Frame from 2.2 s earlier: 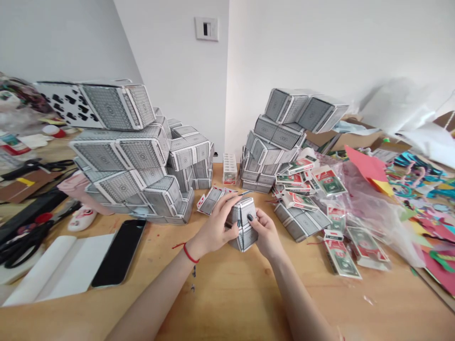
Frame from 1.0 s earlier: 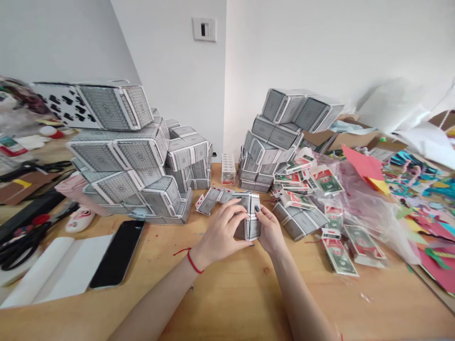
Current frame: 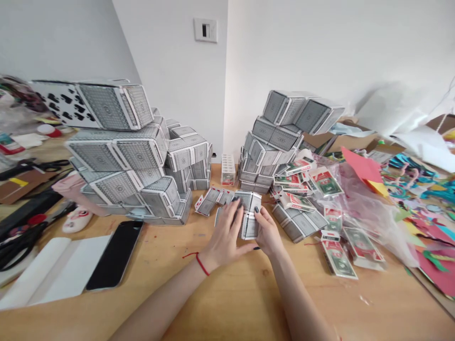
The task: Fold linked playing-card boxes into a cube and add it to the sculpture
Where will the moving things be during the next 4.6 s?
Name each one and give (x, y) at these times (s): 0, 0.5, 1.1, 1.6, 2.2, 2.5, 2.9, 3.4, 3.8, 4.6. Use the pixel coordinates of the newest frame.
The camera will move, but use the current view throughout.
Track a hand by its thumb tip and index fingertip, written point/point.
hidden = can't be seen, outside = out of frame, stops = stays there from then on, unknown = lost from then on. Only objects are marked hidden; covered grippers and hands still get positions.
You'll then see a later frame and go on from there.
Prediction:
L-shaped playing-card box: (245, 216) (249, 216) (233, 240) (238, 227) (240, 221) (237, 221) (232, 226) (230, 216) (232, 229) (231, 233)
left hand: (255, 244)/(247, 210) (251, 239)/(253, 219) (231, 216)/(240, 206) (227, 215)/(228, 194) (230, 212)/(225, 194) (224, 210)/(215, 195) (225, 215)/(218, 198) (224, 206)/(220, 192) (230, 213)/(231, 198) (231, 212)/(235, 199)
right hand: (255, 211)/(253, 206) (252, 213)/(255, 200) (244, 220)/(241, 207) (259, 211)/(257, 202) (250, 216)/(264, 202) (253, 216)/(261, 207) (247, 219)/(248, 201) (250, 214)/(250, 207) (236, 226)/(233, 215) (245, 215)/(241, 211)

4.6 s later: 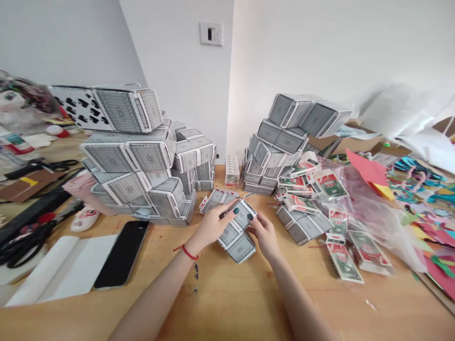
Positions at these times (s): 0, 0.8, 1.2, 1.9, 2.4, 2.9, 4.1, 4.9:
L-shaped playing-card box: (237, 234) (235, 217) (235, 223) (239, 210) (235, 229) stops
left hand: (236, 213)/(240, 201) (227, 203)/(232, 200) (228, 206)/(233, 201) (230, 216)/(230, 193) (212, 210)/(213, 200) (219, 223)/(214, 209) (213, 225)/(216, 222) (219, 226)/(221, 225)
right hand: (250, 217)/(245, 212) (253, 216)/(253, 211) (251, 216)/(250, 217) (258, 219)/(257, 201) (259, 215)/(255, 208) (246, 220)/(241, 224) (243, 223)/(241, 212) (242, 228)/(238, 215)

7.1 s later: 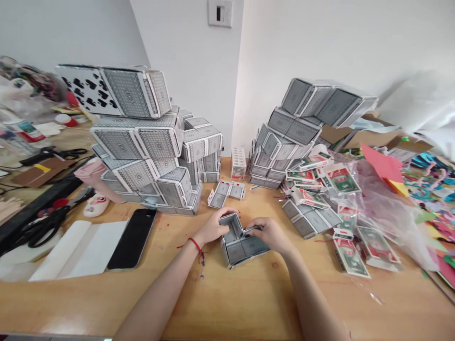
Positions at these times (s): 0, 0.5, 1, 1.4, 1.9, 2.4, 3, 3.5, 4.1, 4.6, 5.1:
L-shaped playing-card box: (240, 244) (237, 248) (240, 249) (242, 249) (242, 242) (241, 243) (251, 246) (248, 243) (246, 231) (242, 230) (240, 251)
left hand: (227, 230)/(238, 215) (231, 234)/(228, 236) (236, 244)/(238, 226) (238, 241)/(238, 235) (236, 234)/(230, 206) (235, 235)/(238, 213) (236, 226)/(231, 214) (231, 217)/(236, 218) (223, 218)/(230, 216) (227, 227)/(236, 208) (237, 231)/(242, 230)
right hand: (248, 233)/(246, 233) (243, 230)/(239, 218) (244, 228)/(240, 216) (247, 225)/(243, 222) (254, 221)/(250, 203) (249, 230)/(237, 213) (255, 228)/(246, 227) (247, 220)/(246, 222) (254, 226)/(248, 210) (253, 222)/(251, 224) (245, 226)/(245, 228)

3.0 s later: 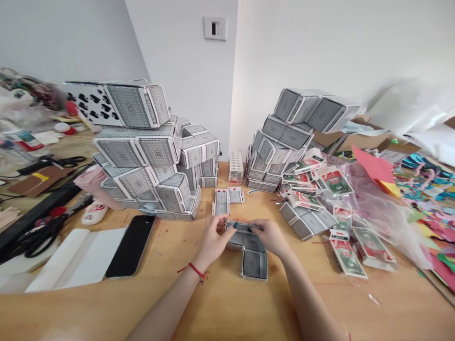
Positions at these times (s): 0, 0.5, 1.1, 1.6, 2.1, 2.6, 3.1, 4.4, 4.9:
L-shaped playing-card box: (250, 249) (247, 246) (244, 234) (240, 234) (239, 254) (240, 252) (239, 254) (237, 239) (238, 248)
left hand: (234, 230)/(229, 218) (229, 221)/(234, 222) (222, 221)/(228, 220) (225, 231)/(234, 212) (235, 235)/(241, 234) (236, 231)/(239, 232) (237, 234)/(240, 233) (216, 232)/(224, 223) (228, 267)/(226, 244)
right hand: (253, 231)/(245, 231) (245, 224)/(244, 225) (252, 229)/(246, 213) (252, 226)/(250, 227) (243, 229)/(243, 231) (245, 225)/(246, 229) (244, 225)/(249, 231) (250, 217)/(235, 218) (241, 197)/(241, 200)

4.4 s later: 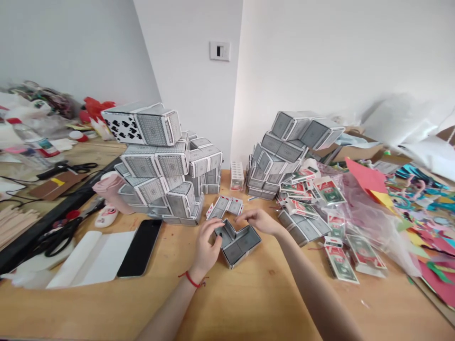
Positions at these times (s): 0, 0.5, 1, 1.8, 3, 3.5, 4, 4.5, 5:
L-shaped playing-card box: (238, 243) (239, 251) (240, 236) (233, 220) (231, 206) stops
flat folded playing-card lid: (225, 207) (226, 202) (257, 209) (243, 209) (247, 195) stops
left hand: (219, 236)/(226, 228) (229, 270)/(228, 248) (233, 247)/(226, 213) (235, 228)/(230, 204) (234, 215)/(236, 189) stops
right hand: (249, 223)/(236, 224) (241, 204)/(242, 207) (260, 188)/(263, 196) (243, 218)/(241, 196) (246, 211)/(245, 187) (244, 210)/(249, 184) (244, 211)/(249, 185) stops

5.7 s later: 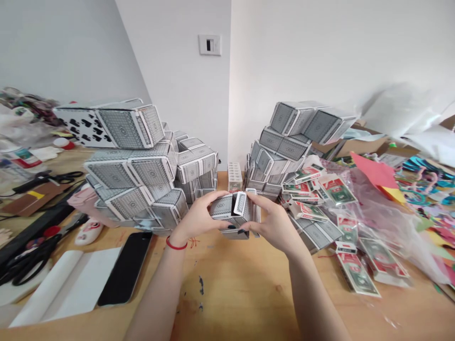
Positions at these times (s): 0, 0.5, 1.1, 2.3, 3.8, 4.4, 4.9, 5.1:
L-shaped playing-card box: (227, 213) (224, 209) (222, 206) (221, 205) (216, 209) (217, 230) (219, 232) (221, 233)
flat folded playing-card lid: (243, 207) (243, 205) (244, 201) (243, 202) (238, 203) (237, 224) (238, 228) (240, 229)
left hand: (232, 225)/(232, 193) (233, 225)/(230, 193) (230, 225)/(230, 194) (230, 225)/(229, 195) (229, 226)/(228, 195) (224, 212)/(218, 202) (226, 210)/(221, 206) (226, 210)/(223, 206)
right hand: (241, 225)/(241, 193) (240, 227)/(242, 194) (241, 227)/(244, 191) (240, 228)/(245, 193) (238, 229)/(241, 191) (233, 218)/(232, 193) (235, 217)/(229, 199) (236, 217)/(231, 197)

